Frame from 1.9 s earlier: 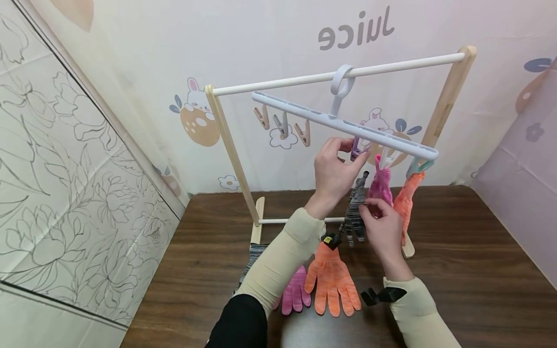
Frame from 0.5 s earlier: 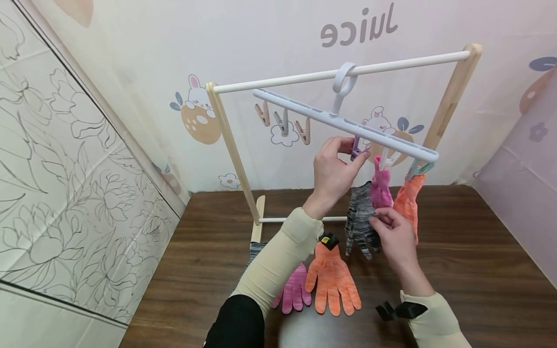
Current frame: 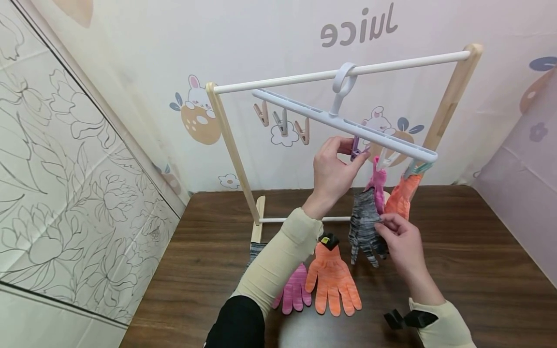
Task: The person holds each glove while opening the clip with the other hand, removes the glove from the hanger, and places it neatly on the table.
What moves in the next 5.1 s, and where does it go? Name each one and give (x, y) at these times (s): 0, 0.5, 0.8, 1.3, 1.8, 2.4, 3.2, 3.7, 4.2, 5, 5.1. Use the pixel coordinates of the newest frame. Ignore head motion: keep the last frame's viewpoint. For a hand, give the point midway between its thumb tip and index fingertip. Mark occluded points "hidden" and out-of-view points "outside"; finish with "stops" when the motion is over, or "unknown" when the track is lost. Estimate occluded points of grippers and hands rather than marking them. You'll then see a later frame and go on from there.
gray striped knit glove: (366, 226) (365, 236) (367, 243) (368, 256) (372, 266) (372, 272) stops
right hand: (386, 223) (386, 233) (387, 239) (389, 252) (391, 258) (388, 262) (396, 264) (398, 265) (400, 265) (401, 258) (401, 257)

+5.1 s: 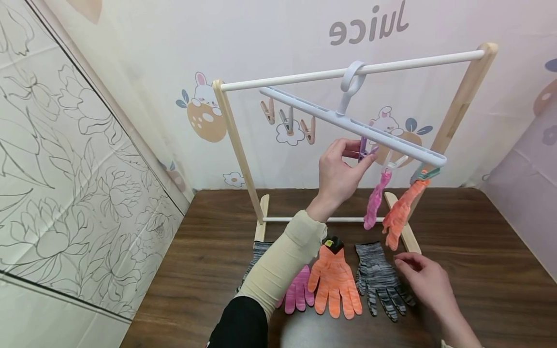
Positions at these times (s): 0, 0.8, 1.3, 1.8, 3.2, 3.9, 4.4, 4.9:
right hand: (406, 260) (401, 253) (393, 244) (393, 231) (390, 198) stops

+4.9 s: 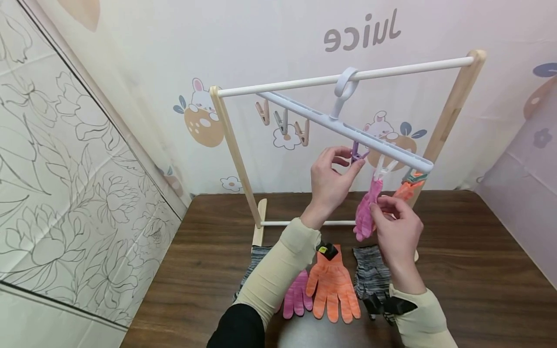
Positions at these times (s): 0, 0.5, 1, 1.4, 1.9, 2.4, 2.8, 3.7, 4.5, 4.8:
pink knit glove: (366, 211) (367, 212) (367, 215) (366, 217) (364, 221) (361, 225) (360, 227) (364, 227) (368, 227) (368, 230)
left hand: (367, 156) (371, 162) (385, 170) (389, 168) (394, 169) stops
right hand: (385, 201) (386, 201) (386, 202) (386, 203) (385, 203) (383, 204) (383, 204) (385, 206) (390, 215) (389, 219)

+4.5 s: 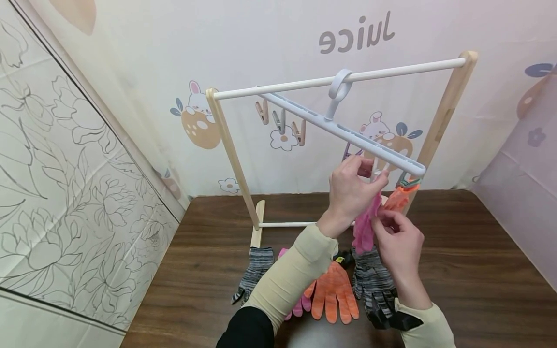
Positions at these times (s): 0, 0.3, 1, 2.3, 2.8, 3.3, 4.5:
pink knit glove: (365, 227) (365, 229) (364, 232) (378, 238) (384, 242) (393, 247) (419, 268)
right hand: (386, 215) (386, 219) (383, 226) (399, 235) (408, 237) (420, 238) (442, 248)

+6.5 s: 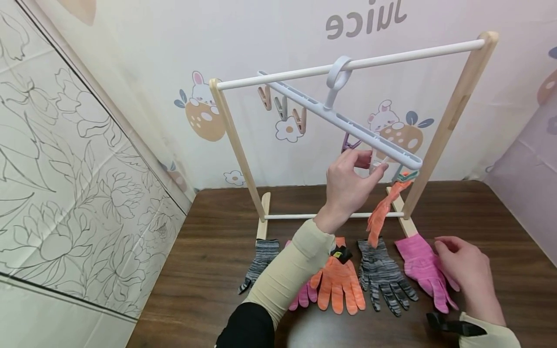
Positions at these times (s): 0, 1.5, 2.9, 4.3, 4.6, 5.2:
right hand: (451, 241) (435, 226) (402, 211) (407, 205) (410, 207) (404, 211)

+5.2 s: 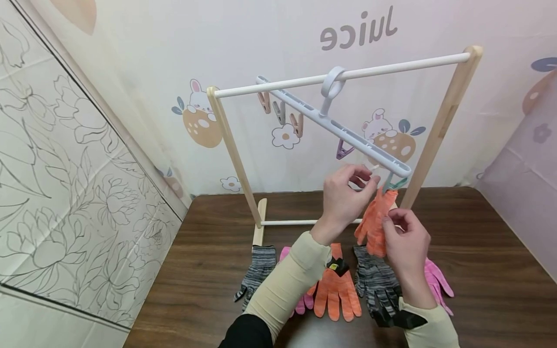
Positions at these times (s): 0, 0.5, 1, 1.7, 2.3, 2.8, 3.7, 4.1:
orange knit glove: (376, 223) (371, 230) (366, 239) (368, 241) stops
left hand: (385, 176) (398, 180) (403, 184) (405, 185) (404, 186) (402, 186) stops

